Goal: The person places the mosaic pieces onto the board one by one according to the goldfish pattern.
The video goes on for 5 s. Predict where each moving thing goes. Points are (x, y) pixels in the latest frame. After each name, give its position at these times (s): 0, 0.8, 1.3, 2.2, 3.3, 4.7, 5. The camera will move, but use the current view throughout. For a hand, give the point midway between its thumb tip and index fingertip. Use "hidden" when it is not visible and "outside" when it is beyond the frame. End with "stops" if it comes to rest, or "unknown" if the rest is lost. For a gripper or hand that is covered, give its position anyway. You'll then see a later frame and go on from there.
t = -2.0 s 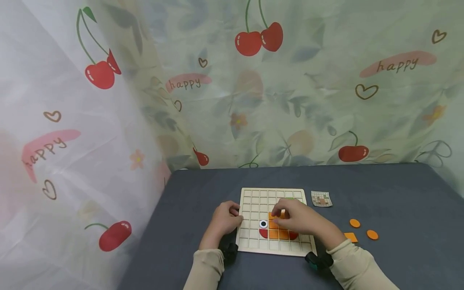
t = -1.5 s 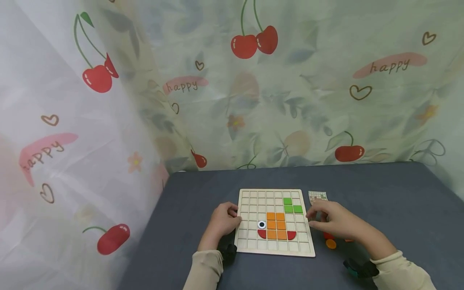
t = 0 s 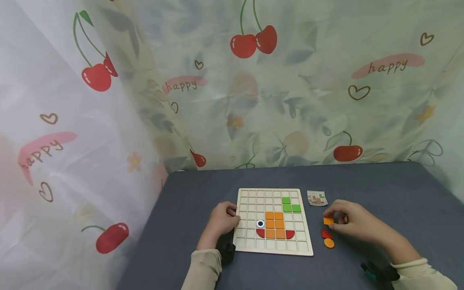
orange square tile: (328, 221) (265, 213) (261, 214) stops
right hand: (321, 220) (261, 212) (259, 211) (270, 208) (321, 234) (317, 226) (318, 228)

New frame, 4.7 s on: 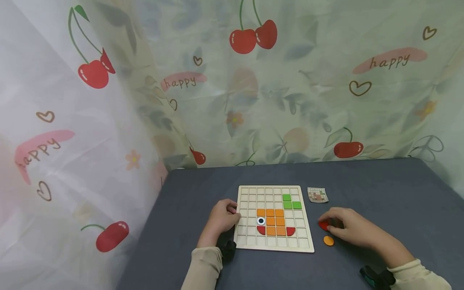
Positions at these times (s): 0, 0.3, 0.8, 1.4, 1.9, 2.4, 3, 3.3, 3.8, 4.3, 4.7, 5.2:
red quarter-circle tile: (324, 226) (324, 226) (325, 230) (322, 228) (284, 203) (261, 203) stops
right hand: (318, 223) (318, 225) (318, 228) (316, 227) (280, 204) (258, 202) (258, 203) (260, 201) (309, 201) (351, 219) (355, 225) (358, 226)

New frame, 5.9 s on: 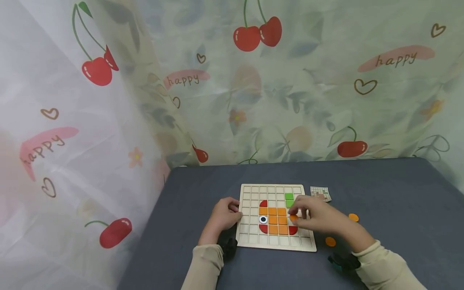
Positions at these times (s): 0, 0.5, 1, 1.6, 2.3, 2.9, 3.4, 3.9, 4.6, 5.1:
orange round tile: (294, 217) (255, 225) stops
orange round tile: (354, 217) (354, 217) (354, 217) (354, 217) (354, 217) (354, 217) (352, 218) (309, 208) (247, 219) (247, 219)
right hand: (289, 217) (251, 223) (250, 225) (251, 225) (280, 215) (348, 216) (344, 217) (305, 207) (246, 216) (249, 216)

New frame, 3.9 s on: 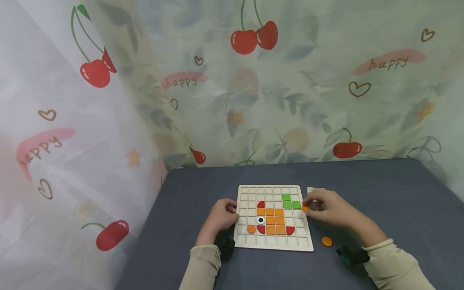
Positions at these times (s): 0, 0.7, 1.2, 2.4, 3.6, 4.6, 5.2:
orange round tile: (306, 209) (245, 219) stops
orange round tile: (327, 241) (327, 241) (327, 241) (327, 241) (328, 243) (289, 210) (251, 203)
right hand: (301, 208) (243, 216) (246, 217) (280, 216) (320, 241) (285, 209) (248, 202)

